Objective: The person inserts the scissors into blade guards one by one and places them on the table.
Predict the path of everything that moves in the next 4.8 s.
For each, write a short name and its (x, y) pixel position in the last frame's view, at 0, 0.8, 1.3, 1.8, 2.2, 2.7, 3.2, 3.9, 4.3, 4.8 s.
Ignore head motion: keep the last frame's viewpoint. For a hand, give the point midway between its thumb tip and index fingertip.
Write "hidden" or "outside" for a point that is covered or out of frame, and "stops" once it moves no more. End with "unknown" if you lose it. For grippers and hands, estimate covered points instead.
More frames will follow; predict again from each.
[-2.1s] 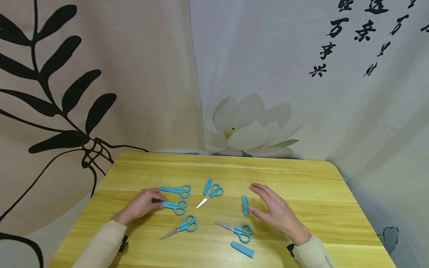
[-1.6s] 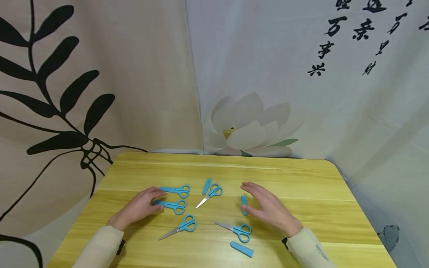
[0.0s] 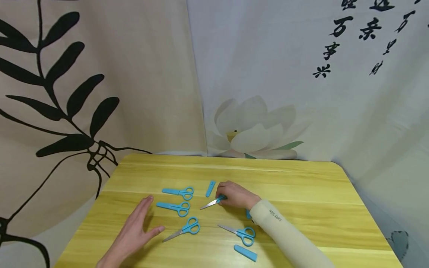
blue-handled scissors: (217, 200) (244, 195) (258, 196) (266, 198) (267, 198) (268, 198) (266, 199) (261, 201) (258, 200) (253, 199)
blue blade guard: (210, 189) (210, 189) (210, 189) (210, 189) (217, 193) (216, 194) stops
left hand: (155, 212) (194, 198) (213, 186) (214, 186) (216, 190) (214, 194) stops
right hand: (214, 201) (240, 197) (254, 198) (261, 200) (263, 199) (263, 200) (261, 201) (257, 202) (253, 202) (250, 201)

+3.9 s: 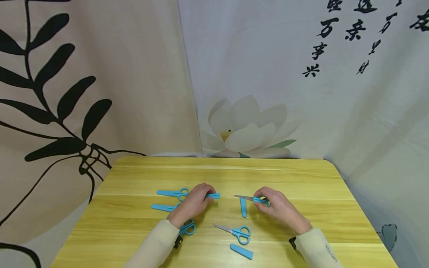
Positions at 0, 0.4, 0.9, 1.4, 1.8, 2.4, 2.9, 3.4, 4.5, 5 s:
blue-handled scissors: (255, 199) (252, 198) (247, 198) (242, 199) (241, 200) (241, 200) (239, 198) (237, 198) stops
right hand: (251, 201) (247, 201) (244, 200) (238, 202) (238, 201) (238, 202) (236, 200) (232, 200) stops

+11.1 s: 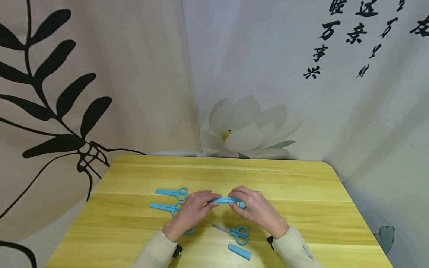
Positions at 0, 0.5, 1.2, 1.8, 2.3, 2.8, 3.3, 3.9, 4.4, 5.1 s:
blue-handled scissors: (230, 200) (227, 202) (213, 204) (172, 216) (156, 221) (161, 223) stops
blue blade guard: (219, 200) (216, 202) (204, 204) (163, 215) (147, 221) stops
blue-handled scissors: (188, 231) (188, 231) (188, 231) (188, 231) (188, 231) (188, 231) (188, 231) (188, 231) (173, 233) (193, 232)
left hand: (216, 201) (216, 203) (200, 204) (162, 215) (146, 221) (151, 221) (141, 212) (142, 213) (141, 214) (148, 209)
right hand: (225, 201) (224, 203) (226, 197) (241, 191) (242, 192) (231, 199) (187, 224) (177, 233) (179, 236) (194, 232)

